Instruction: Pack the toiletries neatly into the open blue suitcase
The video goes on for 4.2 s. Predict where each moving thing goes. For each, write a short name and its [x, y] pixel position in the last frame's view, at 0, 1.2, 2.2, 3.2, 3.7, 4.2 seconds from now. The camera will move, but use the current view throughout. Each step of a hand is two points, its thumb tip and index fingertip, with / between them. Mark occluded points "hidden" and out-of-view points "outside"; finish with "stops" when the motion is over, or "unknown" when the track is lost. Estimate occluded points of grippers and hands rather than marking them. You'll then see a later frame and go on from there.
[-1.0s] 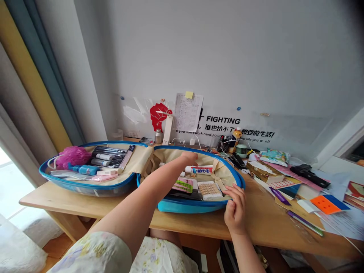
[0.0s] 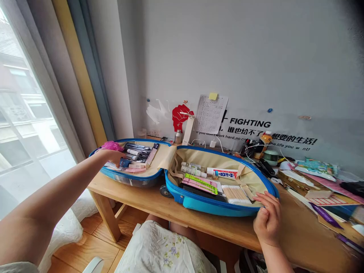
small blue bottle: [124, 162] [196, 154] [231, 167] [224, 179] [227, 179] [230, 180]
left hand: [129, 166]/[126, 163] [191, 152]/[192, 145] [223, 173]/[227, 168] [215, 178]/[218, 176] unknown

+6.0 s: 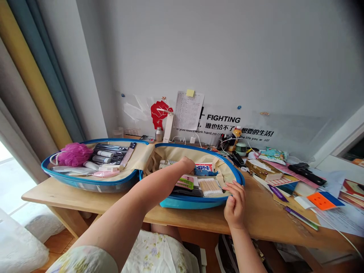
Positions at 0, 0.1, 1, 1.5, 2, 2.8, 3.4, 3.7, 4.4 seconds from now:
small pale pink box: [109, 168] [109, 168] [109, 168] [109, 168] [109, 168] [112, 155] [171, 152] [173, 155] [175, 159]
left hand: [188, 173]/[190, 173] [189, 173]/[191, 173] [195, 173]/[205, 175] [187, 151]/[191, 151] unknown

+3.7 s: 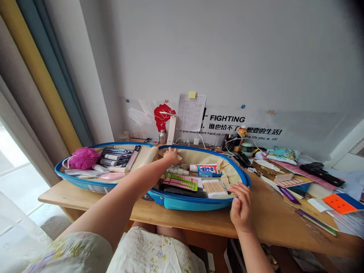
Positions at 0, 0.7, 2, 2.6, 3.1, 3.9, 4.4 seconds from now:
cream cosmetic tube: [116, 169] [116, 169] [116, 169] [119, 167] [149, 144] [178, 170] [179, 171]
left hand: [183, 161]/[176, 153] [179, 160]/[173, 154] [106, 167]/[111, 164] [115, 170]/[117, 166] [144, 149]/[145, 145] [172, 172]/[172, 169] [173, 171]/[174, 170]

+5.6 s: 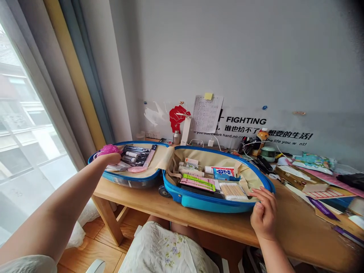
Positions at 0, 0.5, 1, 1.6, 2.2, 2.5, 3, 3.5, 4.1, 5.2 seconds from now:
small white bottle: [123, 164] [124, 165] [127, 154] [189, 164] [191, 168] stops
white tube with dark cap: [130, 159] [130, 159] [130, 159] [130, 159] [130, 159] [130, 159] [130, 158] [152, 157] [187, 154] [188, 164]

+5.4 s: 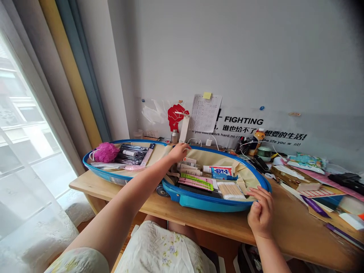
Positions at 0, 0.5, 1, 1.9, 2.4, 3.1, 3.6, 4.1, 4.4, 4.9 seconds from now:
white tube with dark cap: [129, 153] [132, 152] [130, 148] [190, 157] [189, 160] stops
pink oval hairbrush: [133, 168] [133, 168] [133, 168] [133, 168] [133, 168] [133, 168] [133, 168] [135, 168] [136, 159] [193, 178]
left hand: [185, 151]/[189, 149] [143, 152]/[135, 145] [139, 146]/[132, 142] [186, 157]/[188, 156] [182, 159]/[185, 158] [187, 156]/[191, 157] [129, 163]/[139, 155] [131, 172]/[138, 164] [135, 155]/[138, 155] [191, 174]/[194, 173]

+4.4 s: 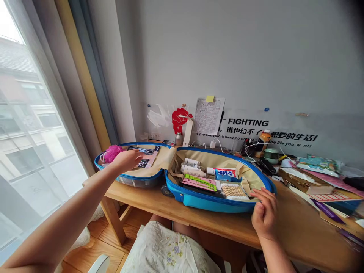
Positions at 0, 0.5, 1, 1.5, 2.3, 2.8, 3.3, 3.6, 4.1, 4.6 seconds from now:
pink oval hairbrush: [142, 160] [195, 178] [200, 183] [201, 186] [200, 185] [196, 183] [196, 183] [196, 183] [196, 183] hidden
magenta bath pouf: [112, 153] [112, 153] [112, 153] [112, 153] [112, 153] [109, 154] [118, 153] [133, 136] [228, 158] [240, 171]
left hand: [141, 157]/[144, 156] [194, 174]/[197, 174] [203, 175]/[208, 169] [204, 189]/[207, 181] [206, 184]/[210, 174] [132, 150]/[129, 142] [117, 157]/[115, 150] [133, 140]/[130, 135] [223, 161]/[224, 154] [234, 174]/[235, 159]

